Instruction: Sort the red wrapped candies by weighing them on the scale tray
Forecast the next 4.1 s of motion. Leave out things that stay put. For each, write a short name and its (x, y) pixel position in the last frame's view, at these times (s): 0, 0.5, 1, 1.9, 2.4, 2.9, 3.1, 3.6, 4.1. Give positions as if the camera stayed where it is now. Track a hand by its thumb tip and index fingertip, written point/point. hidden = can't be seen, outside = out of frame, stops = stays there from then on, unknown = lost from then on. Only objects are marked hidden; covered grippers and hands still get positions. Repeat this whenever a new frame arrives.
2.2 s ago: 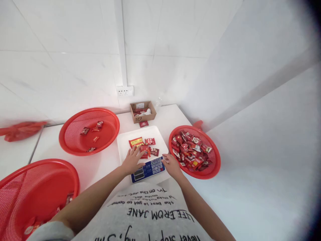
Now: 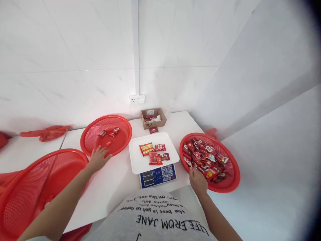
left hand: (109, 155)/(109, 151) (111, 155)/(114, 156) (110, 158)/(114, 154) (143, 135)/(145, 134) (160, 119)/(158, 118) (159, 121)/(158, 120) stops

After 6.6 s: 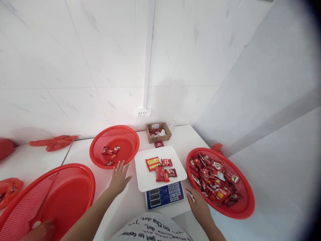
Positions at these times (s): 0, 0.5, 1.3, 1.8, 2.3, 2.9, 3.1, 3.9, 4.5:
left hand: (129, 175)/(129, 164) (143, 178)/(143, 168) (152, 176)/(151, 165) (152, 175)/(151, 165) (151, 178)/(152, 168) (152, 177)/(152, 166) (155, 174)/(154, 164) (160, 185)/(161, 170) (157, 175)/(155, 164)
right hand: (187, 192)/(184, 189) (185, 183)/(182, 181) (190, 179)/(185, 177) (189, 179)/(185, 177) (189, 179)/(184, 178) (188, 180)/(184, 178) (185, 177)/(180, 174) (168, 171)/(165, 163) (171, 178)/(168, 168)

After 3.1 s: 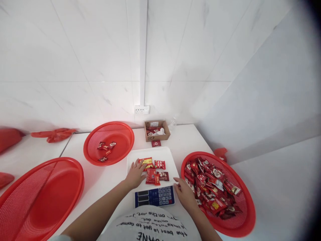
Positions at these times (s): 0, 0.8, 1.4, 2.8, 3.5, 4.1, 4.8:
left hand: (146, 176)/(147, 165) (149, 188)/(152, 172) (148, 178)/(147, 165) (150, 177)/(150, 165) (151, 178)/(152, 169) stops
right hand: (176, 183)/(172, 179) (160, 174)/(157, 165) (161, 182)/(160, 171) (168, 179)/(166, 169) (165, 177)/(161, 172) (163, 174)/(160, 171) (160, 172)/(159, 166)

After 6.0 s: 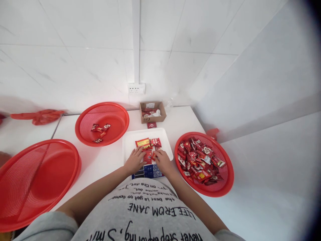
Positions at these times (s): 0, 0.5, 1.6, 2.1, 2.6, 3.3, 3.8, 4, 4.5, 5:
left hand: (145, 162)/(147, 154) (145, 162)/(146, 153) (145, 161)/(146, 152) (146, 161)/(147, 152) (144, 160)/(145, 151) (100, 152)/(98, 145) (95, 149)/(95, 145) (92, 149)/(90, 145) (86, 146)/(78, 143) (86, 145)/(79, 143)
right hand: (156, 156)/(152, 152) (157, 154)/(153, 150) (155, 147)/(152, 141) (156, 151)/(153, 145) (161, 156)/(161, 148) (179, 166)/(181, 161) (181, 171)/(183, 167) stops

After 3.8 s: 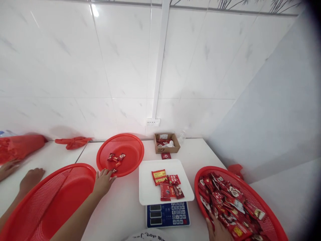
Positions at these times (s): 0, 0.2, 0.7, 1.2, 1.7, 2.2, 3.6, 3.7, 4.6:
red plastic mesh basket: (53, 208) (53, 208) (53, 208) (54, 206) (51, 212) hidden (70, 217) (72, 218) (82, 211)
left hand: (114, 176)/(114, 172) (112, 175)/(110, 171) (107, 172)/(100, 167) (106, 171)/(100, 168) (99, 177)/(89, 175) unknown

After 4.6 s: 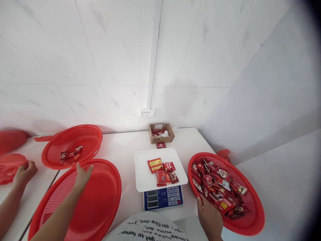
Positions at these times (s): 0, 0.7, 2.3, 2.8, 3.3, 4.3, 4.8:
red plastic basket with a few candies: hidden (72, 146) hidden (43, 172) (48, 173) stops
red plastic mesh basket: (78, 204) (95, 195) (103, 187) (103, 187) (105, 178) (113, 147) (113, 147)
right hand: (199, 199)/(200, 196) (199, 199)/(200, 195) (199, 199)/(200, 195) (199, 199)/(200, 195) (200, 199)/(201, 195) (171, 184)/(170, 175) (165, 185)/(165, 174)

